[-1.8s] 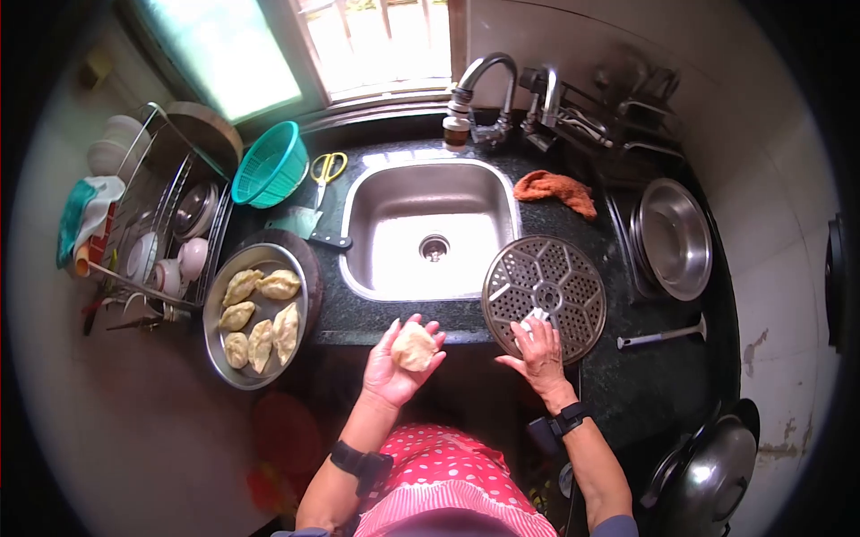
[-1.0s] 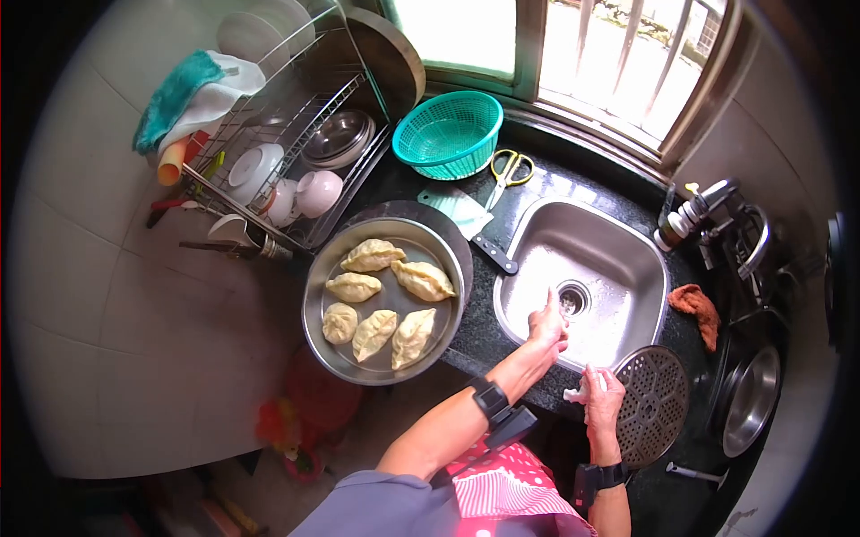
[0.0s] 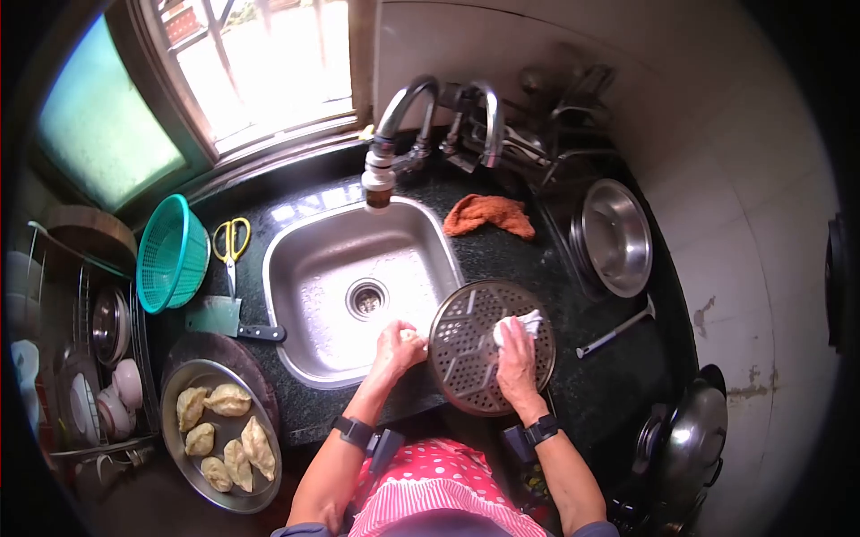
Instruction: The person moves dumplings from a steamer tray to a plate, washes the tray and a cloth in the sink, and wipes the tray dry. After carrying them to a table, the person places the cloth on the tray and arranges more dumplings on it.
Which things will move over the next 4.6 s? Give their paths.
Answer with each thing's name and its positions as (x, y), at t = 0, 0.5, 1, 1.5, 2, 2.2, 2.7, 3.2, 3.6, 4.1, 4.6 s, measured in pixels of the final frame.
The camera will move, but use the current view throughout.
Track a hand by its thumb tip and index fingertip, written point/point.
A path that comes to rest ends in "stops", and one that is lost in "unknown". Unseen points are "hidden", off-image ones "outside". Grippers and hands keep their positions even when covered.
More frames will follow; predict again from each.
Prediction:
round perforated metal steamer tray: (492, 346) (504, 357) (460, 363) (398, 459) (357, 518) (345, 521) (353, 505) (341, 517) (327, 536) outside outside
thin beige steamer cloth: (410, 337) (433, 368) (412, 422) (349, 511) outside outside outside outside outside outside outside
crumpled white paper towel: (520, 326) (462, 332) (460, 376) (521, 426) (453, 459) (442, 421) (418, 359) (398, 301) (396, 293) (339, 408) (292, 511)
left hand: (423, 336)/(413, 333) (450, 377)/(449, 347) (420, 407)/(410, 384) (355, 500)/(346, 477) outside/(320, 534) outside outside/(324, 529) outside outside outside outside
right hand: (503, 351)/(504, 324) (459, 367)/(444, 341) (462, 410)/(446, 389) (528, 417)/(523, 405) (484, 445)/(468, 444) (452, 407)/(447, 390) (421, 354)/(410, 341) (393, 288)/(398, 301) (400, 287)/(400, 301) (399, 330)/(390, 307) (266, 498)/(283, 499)

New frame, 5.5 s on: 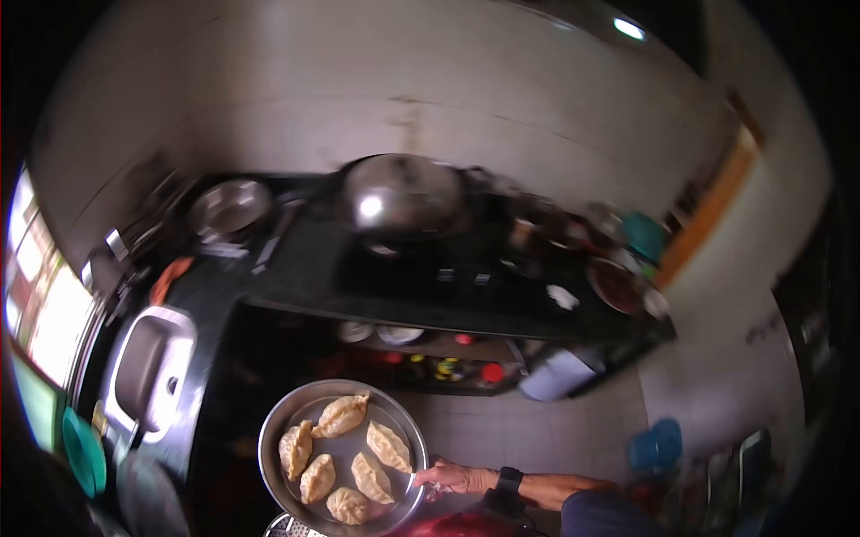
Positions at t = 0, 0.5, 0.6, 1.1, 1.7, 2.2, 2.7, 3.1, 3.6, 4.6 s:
round perforated metal steamer tray: (474, 503) (569, 422) (583, 406) (680, 361) (685, 311) (660, 253) (637, 221) (605, 192) (561, 174) (490, 154)
thin beige steamer cloth: hidden hidden hidden (665, 368) hidden hidden hidden (613, 202) (575, 183) (511, 157)
crumpled white paper towel: hidden hidden hidden (712, 421) hidden hidden (655, 225) (624, 200) (580, 168) (491, 131)
round metal pan of dumplings: (516, 502) (642, 425) (656, 413) (707, 384) (700, 312) (675, 246) (641, 205) (607, 183) (561, 155) (472, 124)

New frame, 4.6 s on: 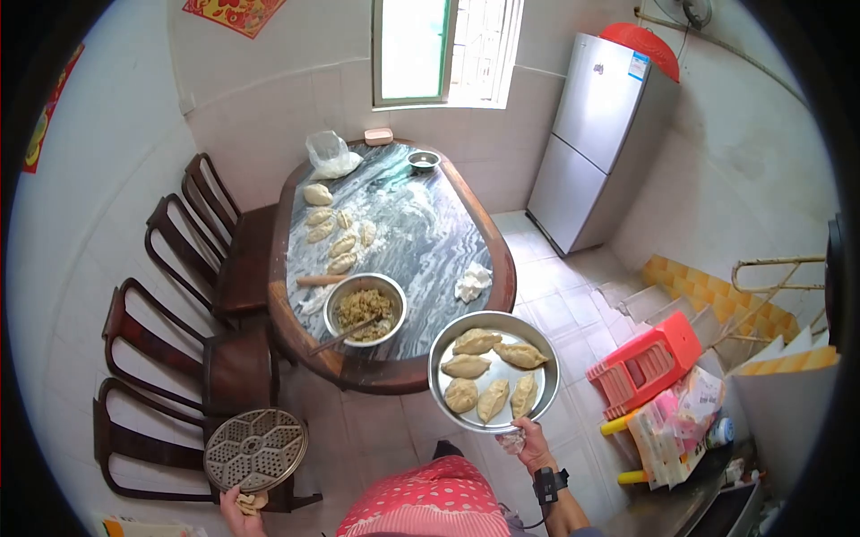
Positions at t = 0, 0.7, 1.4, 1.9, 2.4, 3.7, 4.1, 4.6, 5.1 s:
round perforated metal steamer tray: (255, 448) (244, 431) (215, 350) (233, 279) (226, 264) (199, 257) (211, 259) (196, 267) (207, 272)
thin beige steamer cloth: (251, 502) (244, 490) (191, 403) (202, 336) (194, 307) (172, 303) (179, 303) (168, 305) (162, 312)
crumpled white paper towel: (511, 440) (502, 377) (447, 391) (259, 268) (246, 238) (247, 272) (252, 250) hidden hidden
round metal pan of dumplings: (493, 371) (488, 307) (475, 303) stops
left hand: (232, 487)/(226, 475) (222, 472)/(221, 468) (185, 385)/(181, 372) (202, 321)/(199, 305) (198, 298)/(199, 284) (173, 290)/(174, 279) (179, 289)/(181, 280) (170, 284)/(176, 280) (178, 294)/(188, 292)
right hand: (516, 422)/(505, 420) (502, 351)/(495, 354) (439, 362)/(433, 356) (252, 270)/(256, 246) (240, 241)/(235, 225) (236, 256)/(237, 251) (228, 235)/(231, 238) (193, 291)/(187, 280) (203, 238)/(201, 222)

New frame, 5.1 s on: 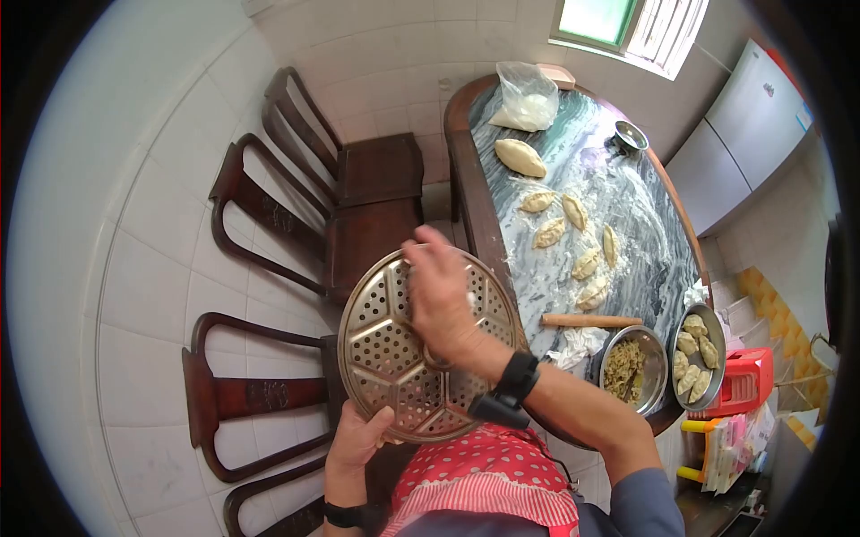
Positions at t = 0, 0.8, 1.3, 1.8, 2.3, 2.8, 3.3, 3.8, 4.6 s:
round perforated metal steamer tray: (430, 346) (336, 336) (465, 246) (596, 288) (601, 223) (583, 189) (596, 129) (533, 79) (514, 41)
thin beige steamer cloth: (334, 422) (307, 424) (410, 362) (568, 249) (538, 209) (523, 183) (545, 150) (476, 109) (460, 56)
left hand: (387, 410)/(383, 379) (279, 383)/(293, 366) (424, 324)/(417, 294) (570, 293)/(595, 285) (555, 183)/(560, 189) (542, 162)/(547, 163) (552, 120)/(557, 119) (477, 79)/(486, 80) (460, 38)/(473, 40)
right hand: (421, 287)/(413, 252) (512, 369)/(506, 349) (592, 318)/(586, 304) (662, 318)/(650, 304) (618, 265)/(613, 259) (602, 372)/(595, 373) (595, 410)/(593, 412) (571, 396)/(569, 397) (649, 222)/(652, 226)

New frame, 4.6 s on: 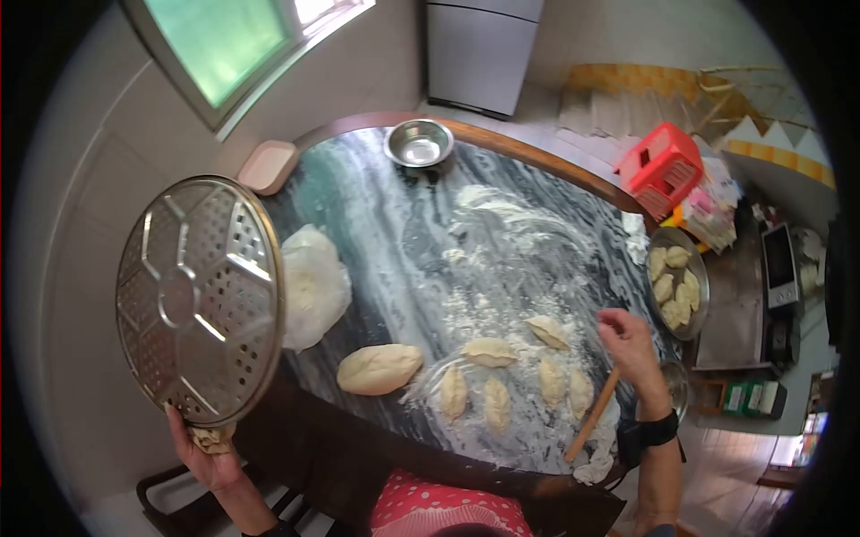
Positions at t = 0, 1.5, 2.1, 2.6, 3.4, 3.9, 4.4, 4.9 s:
round perforated metal steamer tray: (192, 298) (230, 367) (259, 342) (274, 334) stops
thin beige steamer cloth: (211, 436) (225, 434) (233, 405) (243, 397) (266, 379) (246, 355) (285, 278) (295, 294)
clear plastic bag of flour: (312, 286) (291, 273) (266, 167) (280, 164) stops
left hand: (172, 413)/(177, 386) (209, 413)/(211, 402) (226, 385)/(232, 373) (238, 376)/(238, 384) (216, 378)/(267, 359) (237, 360)/(222, 334) (278, 390)/(267, 353) (277, 387)/(268, 353)
right hand: (601, 327)/(600, 316) (270, 227)/(266, 221) (251, 138)/(249, 132) (341, 222)/(349, 196) (268, 347)/(272, 336) (247, 352)/(249, 342) (286, 277)/(288, 273) (296, 290)/(298, 287)

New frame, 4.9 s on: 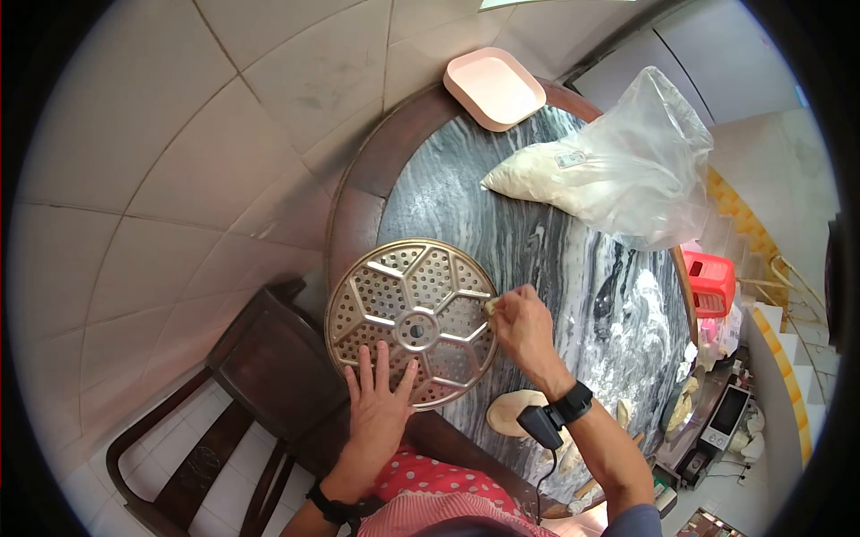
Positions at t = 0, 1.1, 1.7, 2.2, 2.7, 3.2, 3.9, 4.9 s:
thin beige steamer cloth: (493, 309) (409, 407) (531, 452) (536, 448) (513, 461) (488, 447) (437, 355) (407, 322)
left hand: (411, 409)/(415, 364) (339, 382)/(335, 364) (500, 456)/(504, 439) (473, 423)/(474, 402) (490, 455)/(486, 457) (434, 447)/(434, 435) (296, 364)/(313, 348) (399, 387)/(401, 371)
right hand: (500, 307)/(502, 304) (418, 427)/(409, 414) (554, 449)/(541, 431) (593, 424)/(564, 430) (541, 464)/(553, 437) (543, 425)/(546, 411) (555, 333)/(546, 327) (475, 362)/(479, 364)

